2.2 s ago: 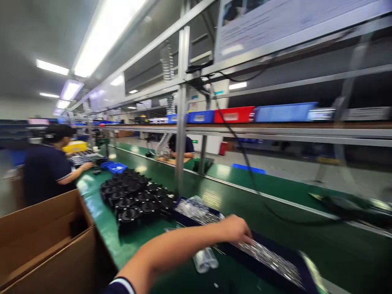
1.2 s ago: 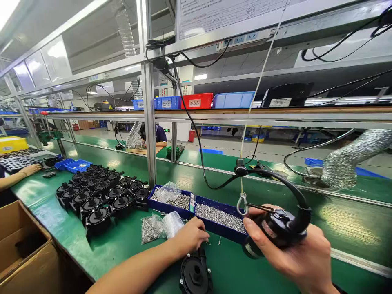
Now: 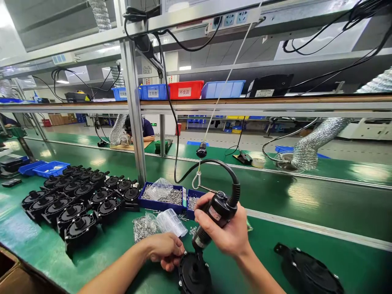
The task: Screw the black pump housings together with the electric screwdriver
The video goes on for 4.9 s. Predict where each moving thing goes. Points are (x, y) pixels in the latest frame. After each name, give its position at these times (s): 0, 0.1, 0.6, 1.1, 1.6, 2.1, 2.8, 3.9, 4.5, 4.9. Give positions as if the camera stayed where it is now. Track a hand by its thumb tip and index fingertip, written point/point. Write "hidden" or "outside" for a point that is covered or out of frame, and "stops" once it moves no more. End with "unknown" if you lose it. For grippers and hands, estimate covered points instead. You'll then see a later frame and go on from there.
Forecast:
black electric screwdriver: (213, 219) (212, 220) (200, 217) (198, 217) (190, 218) (191, 220) (193, 221) (192, 223) (215, 224) (213, 224)
black pump housing: (195, 275) (195, 276) (195, 279) (195, 281) (194, 282) (194, 282) (195, 279) (197, 282) (205, 277) (205, 277)
left hand: (189, 257)/(179, 256) (189, 250)/(178, 255) (190, 268)/(185, 259) (192, 270)/(182, 260) (190, 269)/(187, 268) (189, 270)/(187, 268) (191, 269)/(183, 266) (192, 271)/(192, 269) (192, 238)/(191, 243) unknown
right hand: (197, 209)/(198, 209) (196, 209)/(197, 209) (186, 209)/(188, 210) (184, 210)/(186, 209) (173, 209)/(179, 204) (200, 219)/(182, 203) (204, 213)/(183, 200) (174, 220)/(176, 216) (197, 214)/(201, 210) (195, 220)/(198, 213)

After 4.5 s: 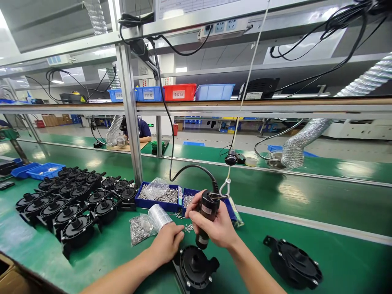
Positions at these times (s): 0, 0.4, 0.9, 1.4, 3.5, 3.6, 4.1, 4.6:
black electric screwdriver: (206, 218) (205, 217) (206, 217) (207, 215) (193, 219) (194, 218) (205, 212) (204, 213)
black pump housing: (196, 269) (196, 269) (198, 267) (197, 265) (202, 275) (202, 274) (207, 268) (207, 268)
right hand: (190, 209)/(194, 205) (188, 215)/(192, 208) (189, 215)/(192, 209) (192, 213)/(193, 207) (176, 215)/(181, 214) (178, 215)/(183, 211) (188, 202)/(194, 198) (186, 202)/(193, 198)

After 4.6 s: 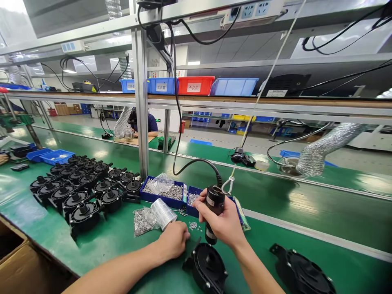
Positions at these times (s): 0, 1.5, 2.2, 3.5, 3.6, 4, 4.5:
black electric screwdriver: (213, 214) (215, 216) (217, 216) (227, 215) (227, 215) (226, 216) (227, 222)
black pump housing: (208, 268) (208, 266) (210, 269) (222, 274) (223, 275) (226, 273) (228, 276)
left hand: (187, 236)/(187, 240) (189, 262)/(187, 257) (192, 268)/(192, 257) (204, 268)/(197, 271) (209, 273)/(200, 274) (212, 273)/(199, 288) outside/(211, 289)
right hand: (195, 201)/(201, 198) (197, 203)/(202, 199) (199, 204)/(203, 199) (211, 194)/(217, 193) (213, 193)/(218, 192) (212, 196)/(217, 196) (211, 200)/(215, 200)

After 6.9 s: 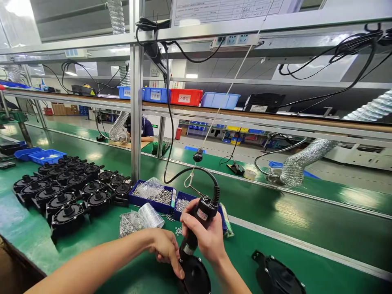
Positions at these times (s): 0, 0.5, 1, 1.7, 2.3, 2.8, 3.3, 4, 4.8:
black electric screwdriver: (198, 225) (196, 227) (196, 225) (204, 213) (203, 210) (206, 212) (197, 216) (193, 218) (190, 221)
black pump housing: hidden (193, 275) (188, 261) (188, 261) (187, 259) (190, 264) stops
right hand: (184, 213)/(188, 211) (180, 221)/(184, 220) (180, 218)/(181, 215) (190, 197)/(199, 197) (190, 197)/(198, 196) (192, 198)/(197, 198) (182, 204)/(186, 204) (178, 209)/(184, 211) (177, 205)/(182, 204)

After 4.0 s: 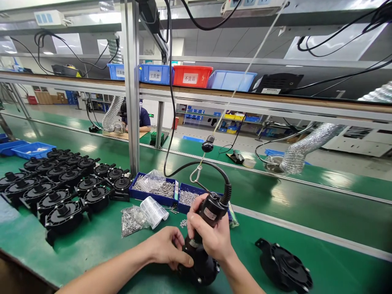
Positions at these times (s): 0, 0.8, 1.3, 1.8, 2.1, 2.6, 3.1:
black electric screwdriver: (206, 219) (202, 222) (232, 227) (228, 224) (226, 223) (216, 220) (317, 232)
black pump housing: (201, 264) (201, 263) (194, 246) (193, 245) (193, 243) (190, 243) (199, 278)
left hand: (194, 268)/(188, 249) (198, 269)/(203, 238) (189, 286)/(193, 223) (192, 269)/(195, 227) (192, 266)/(195, 226) (192, 264)/(195, 229) (201, 280)/(195, 250)
right hand: (189, 209)/(194, 210) (187, 205)/(192, 202) (221, 219)/(222, 210) (213, 219)/(215, 210) (211, 222)/(212, 213) (198, 219)/(203, 213) (316, 207)/(317, 202)

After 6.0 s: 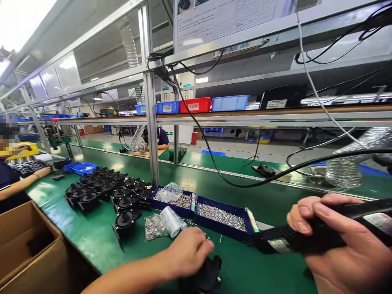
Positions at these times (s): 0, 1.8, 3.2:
black electric screwdriver: (325, 233) (243, 222) (221, 227)
black pump housing: (202, 276) (217, 277) (210, 288)
left hand: (211, 248)/(206, 251) (219, 266)/(203, 267) (209, 281)/(202, 271)
right hand: (310, 207)/(330, 202) (223, 207)/(231, 203) (206, 228)/(211, 224)

